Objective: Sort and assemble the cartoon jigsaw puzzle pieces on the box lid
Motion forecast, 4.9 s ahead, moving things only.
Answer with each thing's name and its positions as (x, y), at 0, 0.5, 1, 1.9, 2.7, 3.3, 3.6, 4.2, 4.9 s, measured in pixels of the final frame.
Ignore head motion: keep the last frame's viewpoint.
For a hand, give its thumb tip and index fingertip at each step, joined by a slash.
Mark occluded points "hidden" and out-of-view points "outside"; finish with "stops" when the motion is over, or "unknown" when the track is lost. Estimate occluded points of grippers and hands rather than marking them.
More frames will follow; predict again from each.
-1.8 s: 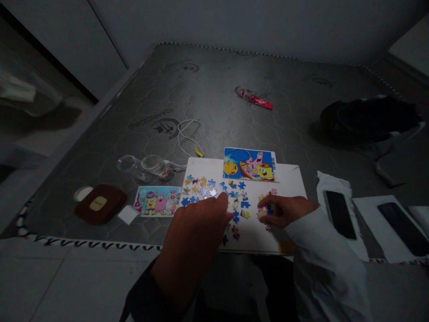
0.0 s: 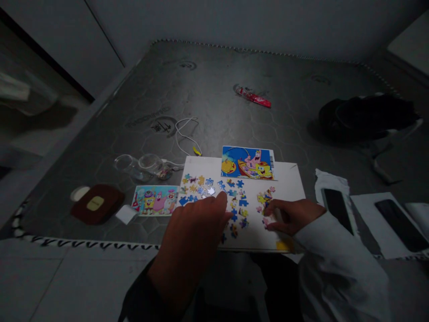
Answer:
pink jigsaw piece: (267, 221) (256, 227) (245, 234) stops
yellow jigsaw piece: hidden hidden hidden (259, 203) (251, 186) (249, 183) stops
blue jigsaw piece: hidden hidden hidden hidden hidden hidden (260, 194) (251, 193) (250, 194)
right hand: (270, 226)/(269, 215) (253, 240)/(254, 233) (254, 218)/(258, 216) (262, 198)/(265, 198) (257, 188)/(258, 185) (260, 195)/(260, 179) (263, 197)/(266, 193) (255, 197)/(254, 194) (259, 204)/(261, 198)

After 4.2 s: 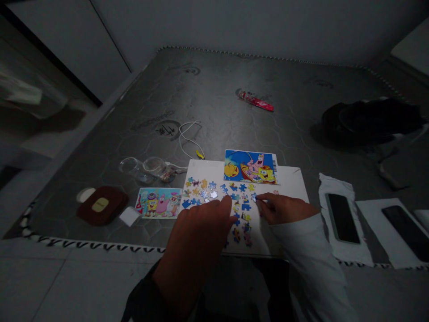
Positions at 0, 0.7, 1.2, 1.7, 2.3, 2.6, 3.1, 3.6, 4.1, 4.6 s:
blue jigsaw piece: hidden hidden hidden (267, 213) (267, 213) (256, 225) (257, 222) stops
blue jigsaw piece: hidden hidden hidden hidden hidden hidden hidden (275, 224) (267, 229) (258, 235)
right hand: (257, 201)/(257, 199) (262, 208)/(264, 202) (259, 206)/(267, 210) (263, 206)/(268, 208) (273, 214)/(273, 214) (263, 224)/(267, 227) (265, 219)/(270, 223) (278, 228)/(276, 223) (263, 228)/(260, 229) (260, 239)/(261, 230)

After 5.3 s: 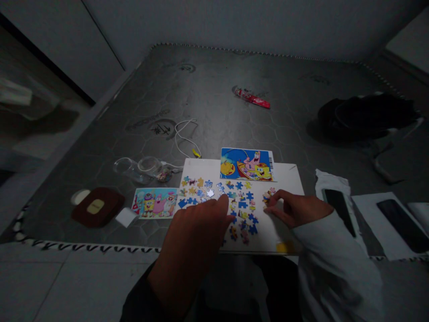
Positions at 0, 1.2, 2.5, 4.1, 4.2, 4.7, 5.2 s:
red and yellow jigsaw piece: (267, 204) (258, 190) (257, 186) stops
pink and yellow jigsaw piece: hidden hidden (277, 193) (266, 188) stops
blue jigsaw piece: hidden hidden hidden hidden (271, 197) (259, 200) (259, 199)
right hand: (266, 209)/(272, 207) (259, 188)/(266, 194) (276, 192)/(283, 194) (276, 193)/(279, 196) (271, 195)/(273, 195) (263, 203)/(264, 200) (270, 207)/(276, 206)

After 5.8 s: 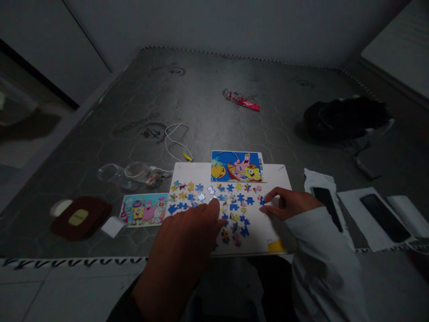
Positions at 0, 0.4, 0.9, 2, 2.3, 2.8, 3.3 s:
blue jigsaw piece: hidden (269, 212) (260, 212) (255, 212) stops
left hand: (216, 219)/(213, 219) (216, 218)/(213, 219) (216, 218)/(213, 219) (192, 217)/(187, 219) (163, 212)/(159, 222) (161, 212)/(155, 219) (173, 217)/(162, 226)
right hand: (264, 207)/(268, 202) (266, 216)/(271, 210) (265, 212)/(264, 211) (260, 209)/(265, 209) (261, 197)/(271, 203) (292, 169)/(295, 177) (289, 171)/(290, 181)

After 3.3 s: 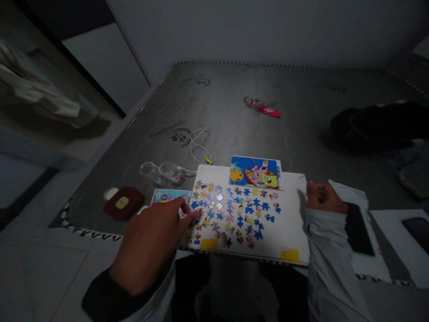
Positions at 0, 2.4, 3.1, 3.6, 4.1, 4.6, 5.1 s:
left hand: (197, 211)/(187, 218) outside unknown

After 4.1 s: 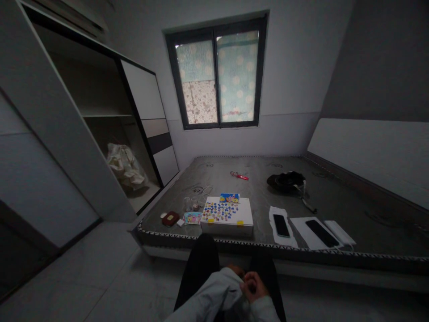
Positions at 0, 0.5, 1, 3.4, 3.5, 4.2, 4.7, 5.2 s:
left hand: (248, 282)/(246, 276) (223, 238)/(222, 242) (212, 235)/(215, 246) (210, 236)/(209, 245) (211, 236)/(209, 245) (210, 241)/(210, 249) stops
right hand: (240, 279)/(244, 280) (261, 270)/(264, 276) (256, 273)/(256, 281) (259, 258)/(262, 270) (258, 253)/(261, 265) (256, 236)/(258, 247) (253, 232)/(254, 241) (236, 205)/(239, 208)

